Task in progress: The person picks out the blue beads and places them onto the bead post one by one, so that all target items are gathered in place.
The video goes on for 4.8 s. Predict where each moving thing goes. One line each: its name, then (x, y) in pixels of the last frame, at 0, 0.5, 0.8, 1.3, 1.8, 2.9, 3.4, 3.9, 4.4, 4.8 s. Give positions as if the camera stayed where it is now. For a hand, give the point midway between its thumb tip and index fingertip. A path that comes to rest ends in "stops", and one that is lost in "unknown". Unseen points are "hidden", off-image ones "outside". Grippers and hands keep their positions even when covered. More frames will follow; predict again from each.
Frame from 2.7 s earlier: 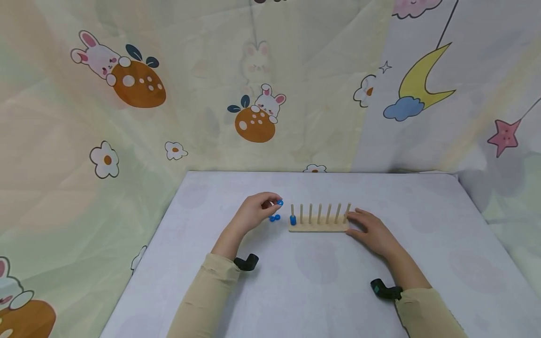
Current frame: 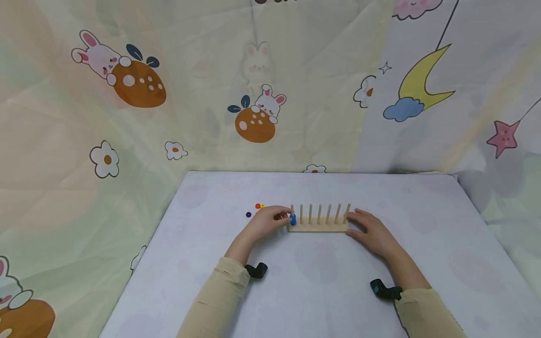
blue bead: hidden hidden hidden (269, 214) (269, 214) (267, 214) (272, 206) (283, 200) (292, 202) (292, 204)
left hand: (294, 218) (283, 220) (274, 221) (269, 218) (270, 216) (270, 216) (275, 208) (286, 203) (295, 204) (295, 206)

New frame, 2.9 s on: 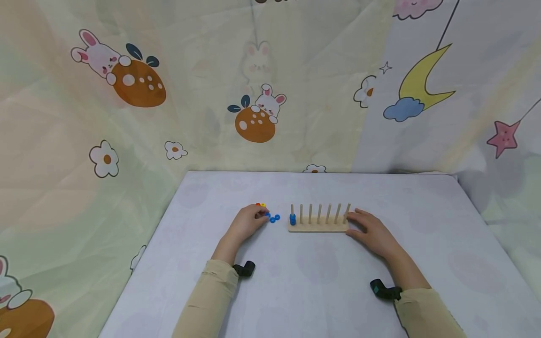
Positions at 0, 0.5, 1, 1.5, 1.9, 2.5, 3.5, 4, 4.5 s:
blue bead: (267, 214) (272, 206) (283, 200) (292, 202) (292, 204) (293, 209) (292, 214) stops
left hand: (270, 216) (275, 208) (286, 203) (295, 204) (295, 206) (295, 211) (295, 215) (281, 215) (274, 220)

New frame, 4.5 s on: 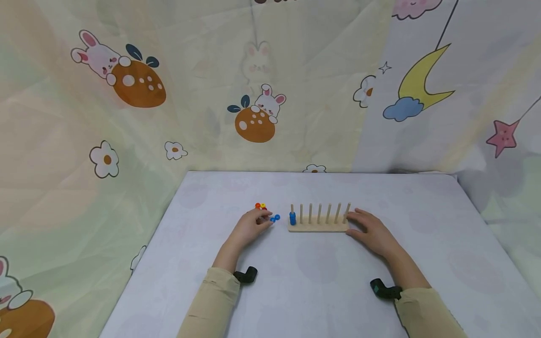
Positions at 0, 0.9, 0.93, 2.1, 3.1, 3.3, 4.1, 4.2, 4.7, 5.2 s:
blue bead: (272, 220) (272, 219) (272, 219) (274, 211) (289, 200) (291, 202) (293, 211) stops
left hand: (274, 219) (276, 221) (276, 221) (277, 213) (293, 203) (295, 204) (295, 212) (295, 213) (296, 214) (286, 215)

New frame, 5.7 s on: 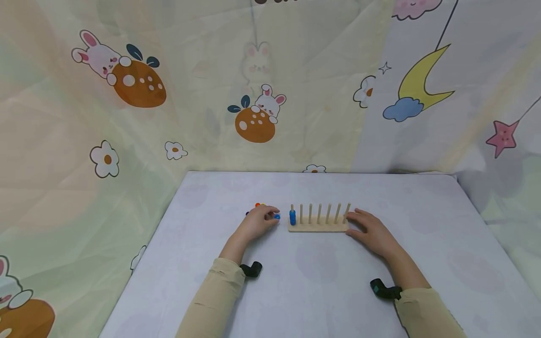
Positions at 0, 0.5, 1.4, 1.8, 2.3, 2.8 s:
blue bead: (277, 217) (277, 216) (279, 213) (283, 203) (290, 202) (292, 204)
left hand: (281, 218) (281, 219) (282, 214) (286, 205) (294, 204) (296, 206)

